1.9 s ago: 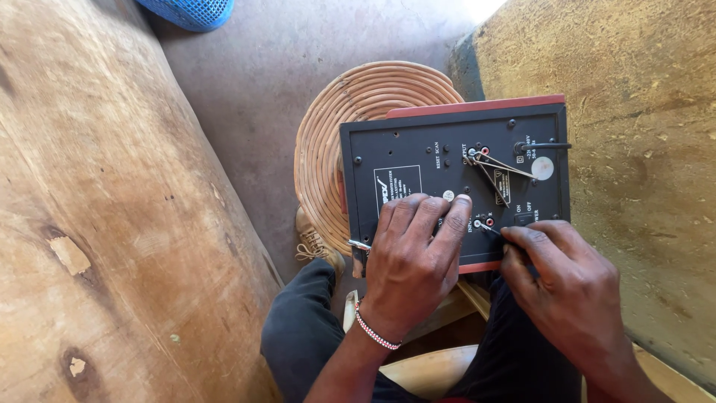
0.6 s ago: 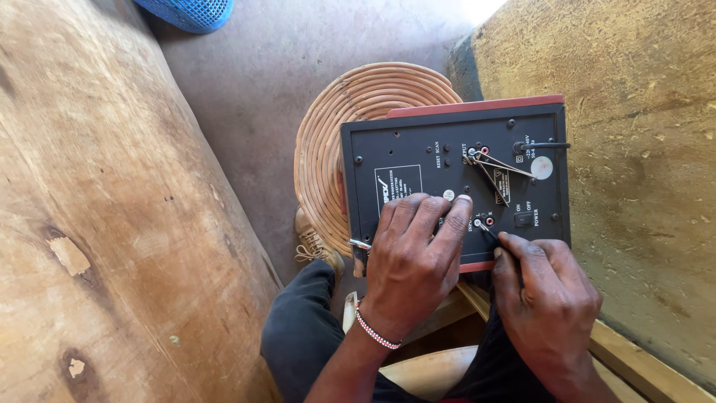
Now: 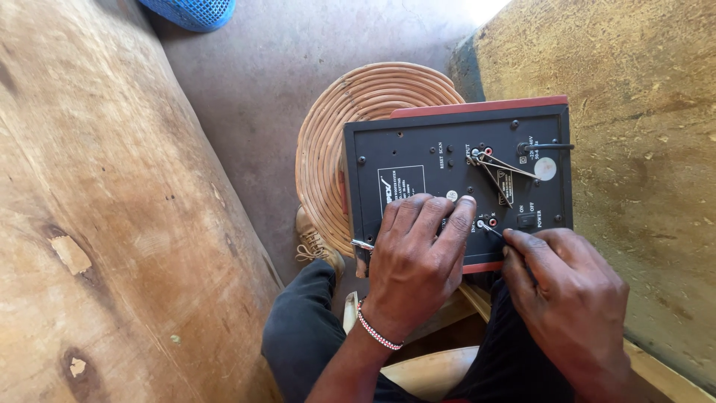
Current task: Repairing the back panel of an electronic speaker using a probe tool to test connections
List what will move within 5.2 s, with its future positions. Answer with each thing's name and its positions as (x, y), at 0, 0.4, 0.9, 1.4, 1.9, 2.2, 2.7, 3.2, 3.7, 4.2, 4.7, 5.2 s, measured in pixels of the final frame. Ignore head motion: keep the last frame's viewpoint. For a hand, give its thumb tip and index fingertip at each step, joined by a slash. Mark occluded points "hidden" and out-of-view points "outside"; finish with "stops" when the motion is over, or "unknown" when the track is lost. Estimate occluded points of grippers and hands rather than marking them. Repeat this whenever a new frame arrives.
left hand: (463, 229)/(471, 196) (465, 229)/(470, 197) (463, 230)/(472, 197) (465, 228)/(470, 198) (467, 232)/(468, 210) stops
right hand: (512, 255)/(510, 234) (506, 255)/(507, 232) (502, 247)/(503, 229) (506, 255)/(507, 233) (513, 255)/(506, 230) (518, 256)/(505, 225) (518, 257)/(504, 224) (527, 258)/(512, 221) (510, 254)/(501, 226) (513, 252)/(507, 227) (510, 254)/(504, 230) (509, 257)/(503, 229)

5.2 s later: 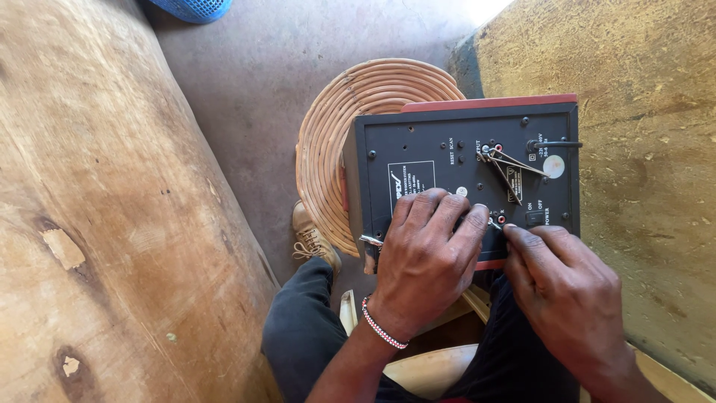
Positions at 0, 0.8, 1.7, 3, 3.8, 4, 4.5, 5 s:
black tweezers: (500, 228) (501, 215) (516, 214) (507, 230) stops
black and red speaker: (467, 182) (464, 184) (468, 181) (481, 178) stops
right hand: (515, 255)/(511, 227) (533, 240)/(531, 234) (553, 231)/(535, 208) (525, 252)/(523, 231) (515, 249)/(514, 229) (520, 248)/(519, 229) (522, 245)/(534, 248) (514, 247)/(516, 230)

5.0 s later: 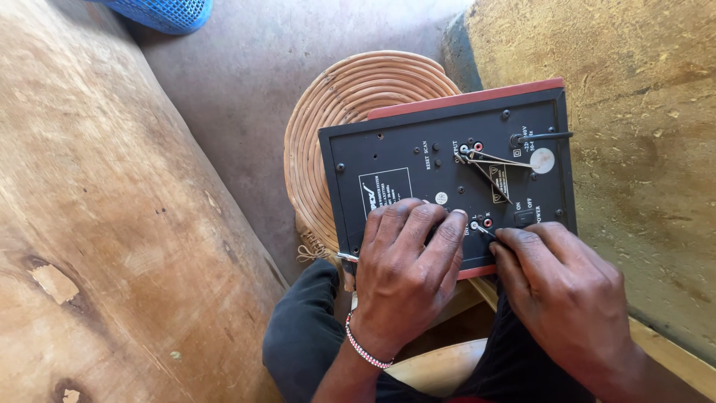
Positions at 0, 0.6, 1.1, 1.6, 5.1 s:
black tweezers: (489, 234) (489, 232) (488, 235) (498, 232) (450, 374)
black and red speaker: (447, 185) (449, 184) (450, 185) (450, 185) (446, 220)
left hand: (458, 239)/(463, 212) (455, 240)/(462, 212) (457, 242)/(463, 212) (456, 241)/(463, 213) (446, 363)/(470, 345)
right hand: (502, 250)/(502, 232) (513, 251)/(513, 246) (499, 254)/(499, 235) (504, 256)/(504, 233) unknown

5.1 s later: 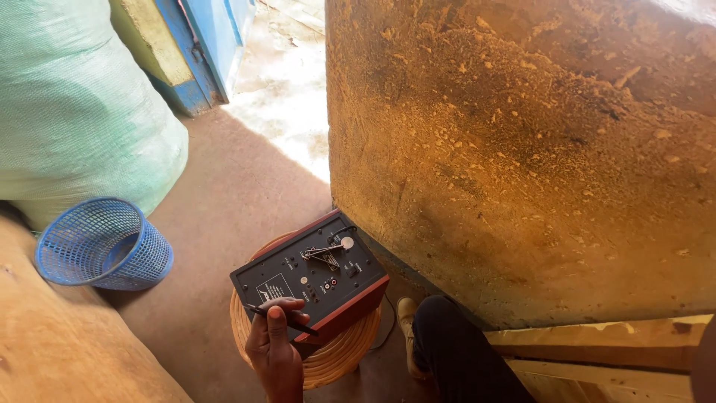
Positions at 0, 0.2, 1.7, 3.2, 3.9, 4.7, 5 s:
black tweezers: (284, 320) (289, 315) (263, 257) (261, 256) (324, 254) (361, 267) (367, 262)
small dark-handled screwdriver: hidden (697, 171) (339, 281) (347, 264) (392, 280) (381, 268) (379, 263)
left hand: (272, 310)/(294, 306) (277, 305)/(299, 301) (267, 254)/(275, 263) (265, 253)/(275, 263) (321, 256)/(338, 243) (329, 264)/(346, 248) (332, 267)/(340, 259)

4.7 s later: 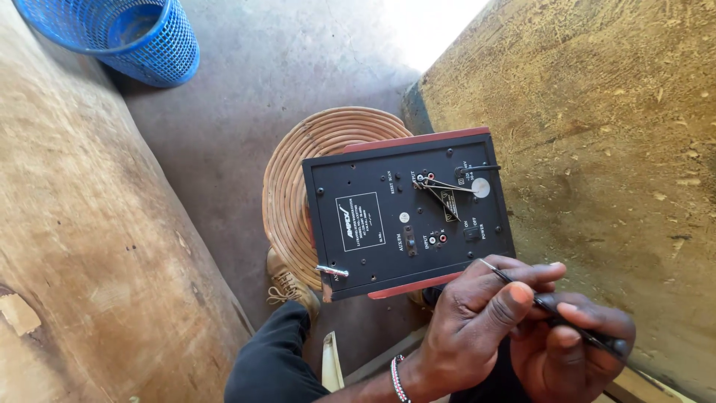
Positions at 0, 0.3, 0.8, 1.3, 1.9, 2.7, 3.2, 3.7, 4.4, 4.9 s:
black tweezers: (565, 320) (588, 323) (576, 323) (522, 304) (496, 225) (521, 222) (532, 271) (534, 280) (532, 281) (528, 279)
small dark-handled screwdriver: (587, 335) (599, 331) (551, 301) (497, 276) (475, 228) (494, 225) (497, 255) (501, 260) (499, 261) (483, 259)
left hand: (524, 292)/(555, 273) (515, 291)/(527, 281) (477, 264)/(486, 250) (359, 208)/(351, 188) (370, 207)/(359, 186) stops
right hand: (570, 343)/(574, 314) (589, 342)/(591, 312) (516, 308)/(527, 287) (462, 276)/(467, 262) (455, 259)/(452, 255) (472, 252)/(465, 248) (471, 277)/(470, 264) (471, 282)/(473, 268) (471, 282)/(471, 268) (460, 276)/(461, 265)

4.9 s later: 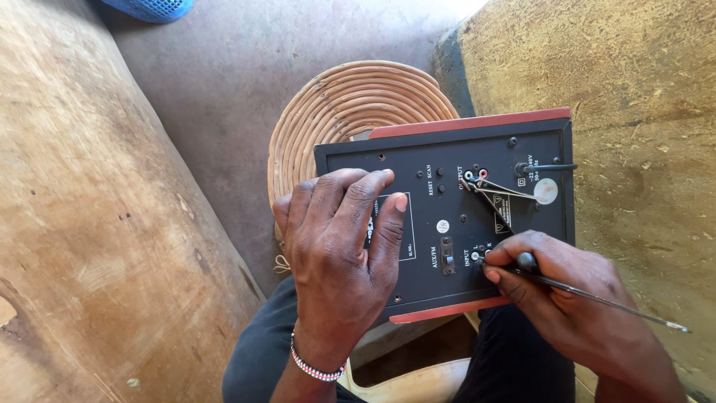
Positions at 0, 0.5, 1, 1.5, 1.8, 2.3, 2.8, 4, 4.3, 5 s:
black tweezers: (582, 293) (571, 320) (553, 331) (549, 329) (547, 324) (499, 338) (507, 342) (552, 322) (557, 316) (572, 222)
small dark-handled screwdriver: (526, 263) (537, 288) (540, 309) (533, 305) (528, 300) (493, 330) (504, 339) (549, 308) (545, 295) (539, 229)
right hand: (496, 280)/(497, 268) (489, 291)/(496, 275) (489, 286)/(503, 275) (484, 288)/(496, 275) (482, 287)/(494, 275) (475, 303)/(473, 283) (476, 294)/(482, 290) (490, 291)/(507, 276) (490, 290)/(503, 274) (495, 262)/(500, 255)

